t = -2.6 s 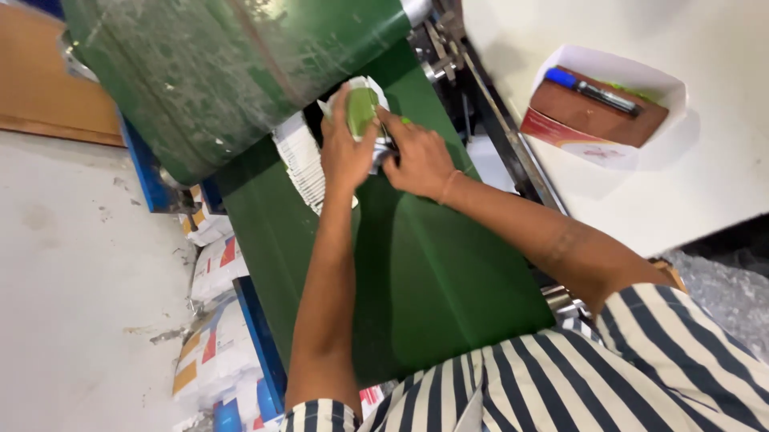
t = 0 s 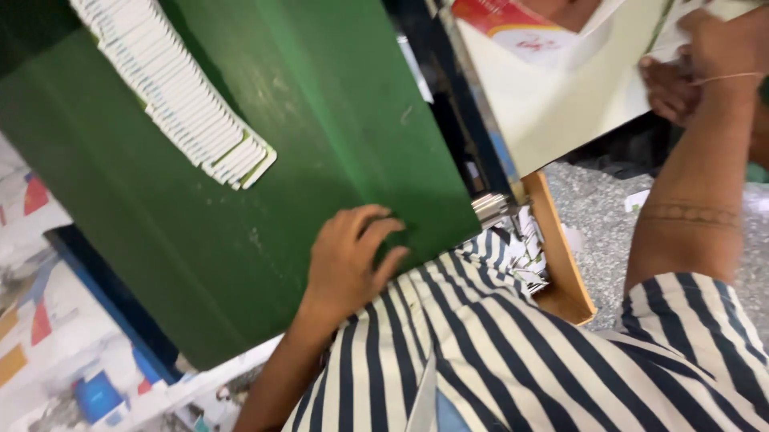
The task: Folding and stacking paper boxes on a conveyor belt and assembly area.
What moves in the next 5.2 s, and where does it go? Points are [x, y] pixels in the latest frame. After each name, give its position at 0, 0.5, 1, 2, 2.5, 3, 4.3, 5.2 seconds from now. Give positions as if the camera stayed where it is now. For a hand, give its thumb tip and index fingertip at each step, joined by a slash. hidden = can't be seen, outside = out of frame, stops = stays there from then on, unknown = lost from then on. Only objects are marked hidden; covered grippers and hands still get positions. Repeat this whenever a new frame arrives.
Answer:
bundle of green-and-white flat cartons: [680, 31] outside stops
bundle of green-and-white flat cartons: [174, 96] [174, 96] [174, 96] [174, 96] [156, 140] [103, 101] outside outside
left hand: [405, 261]/[399, 232] [376, 237]/[368, 225] [241, 217]/[231, 212] [218, 216]/[181, 196] [195, 199]/[138, 184] [48, 103]/[75, 97] outside outside
right hand: [687, 12]/[728, 0] [617, 49]/[661, 20] [376, 171]/[373, 149] [315, 201]/[298, 151] [226, 190]/[213, 146] [48, 108]/[1, 46] outside outside

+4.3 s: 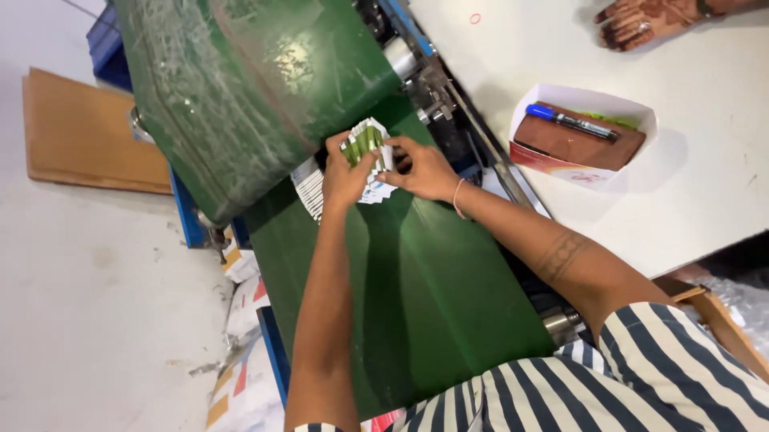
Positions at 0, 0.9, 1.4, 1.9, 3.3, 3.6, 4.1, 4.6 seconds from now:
bundle of green-and-white flat cartons: [370, 156] [374, 159] [376, 176] [383, 186] [402, 211] [404, 217] [408, 222] [409, 227]
left hand: [374, 153]/[345, 135] [369, 159]/[352, 134] [367, 172]/[353, 148] [370, 181]/[362, 157] [395, 207]/[390, 172] [393, 206]/[384, 170] [388, 208]/[384, 178] [386, 212]/[382, 182]
right hand: [383, 178]/[386, 143] [379, 169]/[380, 133] [386, 200]/[354, 141] [385, 212]/[377, 150] [395, 248]/[403, 200] [394, 249]/[396, 197] [394, 254]/[392, 189] [398, 256]/[396, 200]

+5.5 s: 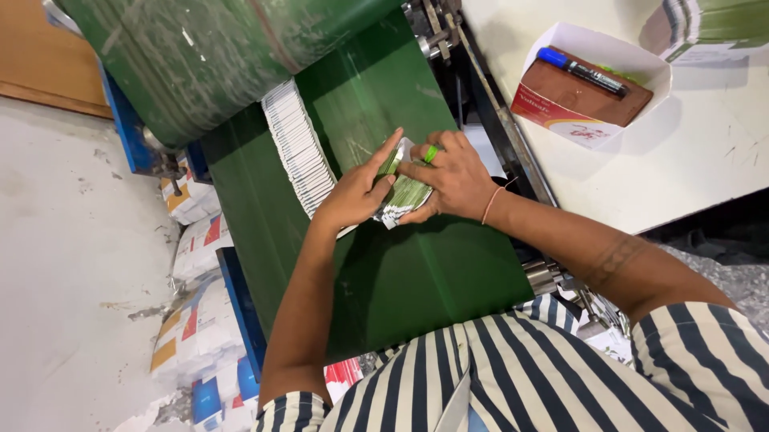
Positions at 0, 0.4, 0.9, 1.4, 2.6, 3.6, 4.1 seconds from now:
bundle of green-and-white flat cartons: [407, 187] [412, 194] [414, 199] [418, 198] [415, 196] [413, 213] [414, 226]
left hand: [393, 181]/[398, 127] [402, 186]/[388, 132] [400, 207]/[398, 145] [417, 214]/[401, 155] [432, 226]/[381, 164] [424, 241]/[379, 179] [398, 222]/[406, 196]
right hand: [403, 218]/[402, 165] [405, 224]/[411, 173] [407, 227]/[413, 178] [409, 234]/[405, 178] [436, 228]/[405, 160] [421, 241]/[404, 183] [437, 245]/[409, 193]

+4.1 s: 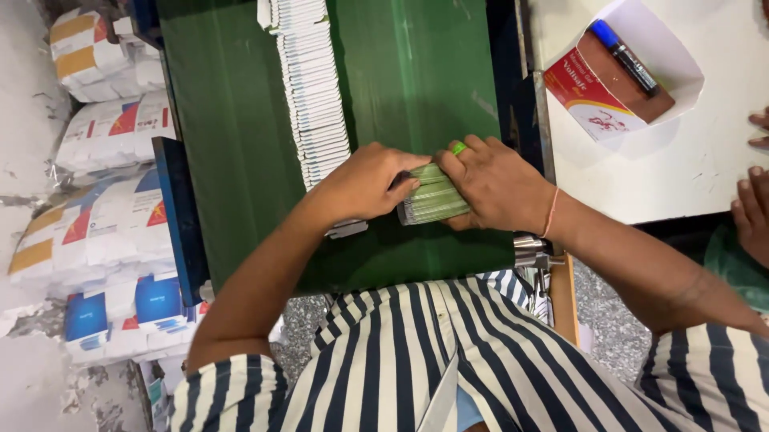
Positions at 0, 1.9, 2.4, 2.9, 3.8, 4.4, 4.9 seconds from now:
bundle of green-and-white flat cartons: [318, 130] [314, 159] [286, 166] [280, 193] outside outside outside
left hand: [416, 185]/[432, 158] [340, 223]/[288, 192] [299, 183]/[287, 166] [297, 200]/[273, 170] outside outside outside
right hand: [453, 223]/[441, 157] [664, 167]/[656, 168] [282, 130]/[265, 85] [295, 198]/[280, 157] [406, 2]/outside [413, 5]/outside [374, 25]/outside

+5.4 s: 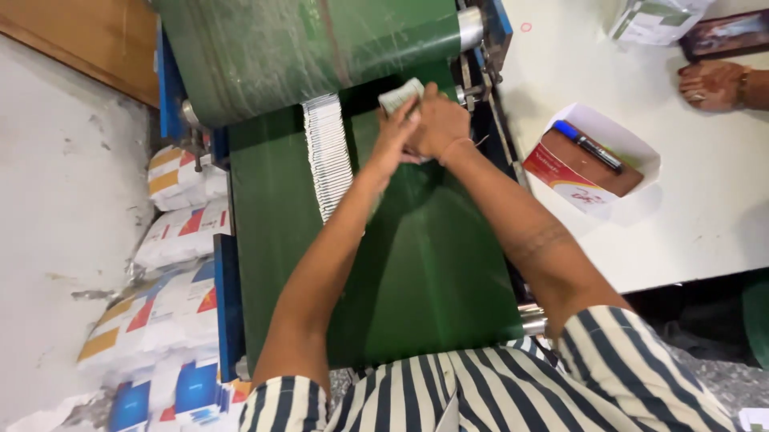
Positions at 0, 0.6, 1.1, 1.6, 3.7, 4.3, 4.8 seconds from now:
bundle of green-and-white flat cartons: [405, 108] [667, 243] [685, 240] [688, 228] [683, 233] hidden hidden
left hand: [416, 114]/[412, 90] [455, 262]/[459, 251] [454, 288]/[456, 281] [462, 304]/[463, 296] [186, 421]/[173, 408] outside [275, 357]/[221, 329]
right hand: [400, 122]/[437, 93] [669, 237]/[753, 237] [667, 226]/[754, 225] [672, 225]/[756, 211] unknown

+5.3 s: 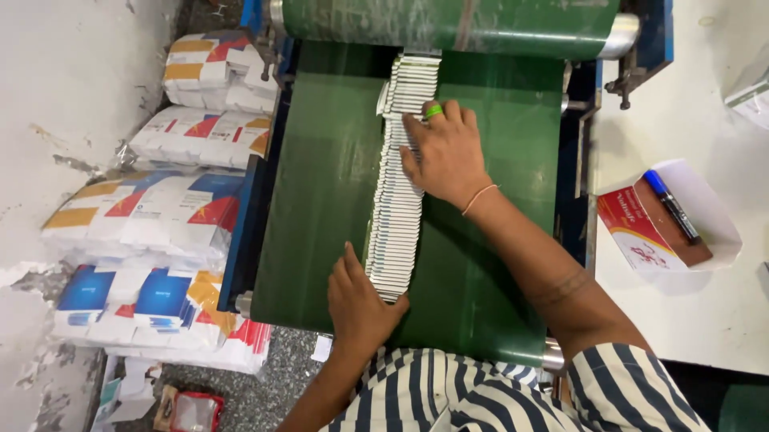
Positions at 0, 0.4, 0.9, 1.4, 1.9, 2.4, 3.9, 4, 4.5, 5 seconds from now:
bundle of green-and-white flat cartons: [396, 210] [401, 206] [408, 185] [410, 237] [426, 234] [433, 252] [508, 92] [509, 94] stops
left hand: [405, 294]/[344, 244] [407, 277]/[360, 223] [404, 189]/[397, 165] [402, 277]/[388, 229] [417, 282]/[408, 226] [435, 301]/[434, 235] [549, 99]/[525, 50] [542, 98]/[524, 50] stops
right hand: [404, 150]/[407, 117] [405, 157]/[414, 130] [417, 178]/[425, 162] [430, 278]/[436, 250] [452, 284]/[460, 253] [461, 282]/[472, 252] [535, 131]/[567, 99] [536, 134]/[568, 101] stops

